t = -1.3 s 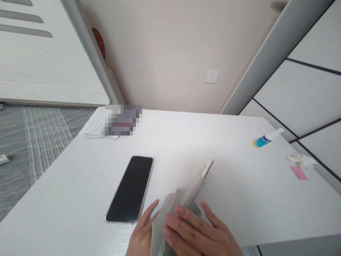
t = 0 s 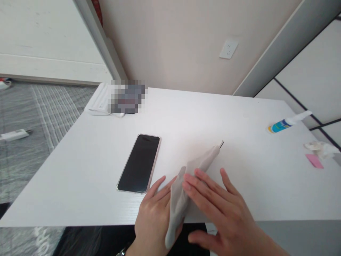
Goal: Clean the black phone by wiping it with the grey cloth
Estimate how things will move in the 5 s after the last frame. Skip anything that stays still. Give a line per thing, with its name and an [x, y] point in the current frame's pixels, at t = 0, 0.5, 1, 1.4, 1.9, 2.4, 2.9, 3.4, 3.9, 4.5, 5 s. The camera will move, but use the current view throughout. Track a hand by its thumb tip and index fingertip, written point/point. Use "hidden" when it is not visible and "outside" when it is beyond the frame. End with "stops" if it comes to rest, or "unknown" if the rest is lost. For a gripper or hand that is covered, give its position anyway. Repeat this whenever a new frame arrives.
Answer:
grey cloth: [186, 186] [189, 183] [201, 170] [215, 151] [195, 178] [185, 189] [185, 190] [204, 165] [214, 153] [209, 157] [215, 152]
black phone with white edge: [199, 179] [199, 176] [199, 178] [200, 176] [200, 178] [202, 172] [203, 172] [199, 179] stops
left hand: [181, 200]/[189, 194] [180, 199]/[189, 192] [181, 194]/[189, 185] [180, 194]/[191, 181] [181, 196]/[188, 190] [180, 200]/[186, 198] [180, 198]/[187, 195] [176, 195]/[190, 182] [176, 194]/[191, 180] [180, 193]/[191, 180] [175, 194]/[192, 179]
right hand: [188, 233]/[187, 182] [184, 241]/[186, 183] [193, 216]/[198, 163] [207, 184]/[213, 147] [195, 215]/[196, 168] [183, 239]/[179, 190] [187, 230]/[179, 191] [197, 206]/[202, 158] [203, 186]/[212, 146] [198, 194]/[207, 151] [207, 181]/[214, 146]

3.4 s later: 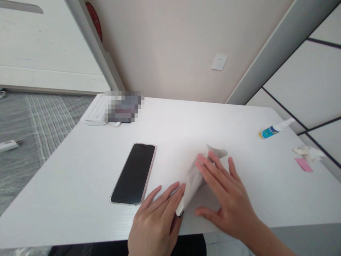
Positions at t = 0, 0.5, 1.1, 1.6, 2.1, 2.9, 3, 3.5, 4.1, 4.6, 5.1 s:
grey cloth: [198, 173] [207, 161] [203, 165] [208, 159] [201, 167] [195, 177] [178, 201] [194, 178] [197, 175] [201, 170] [204, 168]
black phone with white edge: [194, 187] [193, 186] [193, 185] [194, 186] [194, 186] [193, 187] [198, 180] [193, 187] stops
left hand: [171, 205]/[185, 191] [171, 205]/[186, 189] [175, 203]/[186, 189] [170, 205]/[187, 188] [170, 206]/[184, 193] [171, 207]/[185, 195] [171, 209]/[182, 207] [171, 207]/[184, 195] [174, 205]/[184, 192] stops
right hand: [191, 217]/[196, 167] [197, 195]/[205, 154] [193, 204]/[201, 159] [201, 190]/[207, 154] [197, 200]/[200, 162] [191, 218]/[194, 172] [181, 245]/[175, 203] [191, 220]/[195, 172] [188, 211]/[195, 169] [202, 192]/[199, 165] [204, 190]/[199, 164]

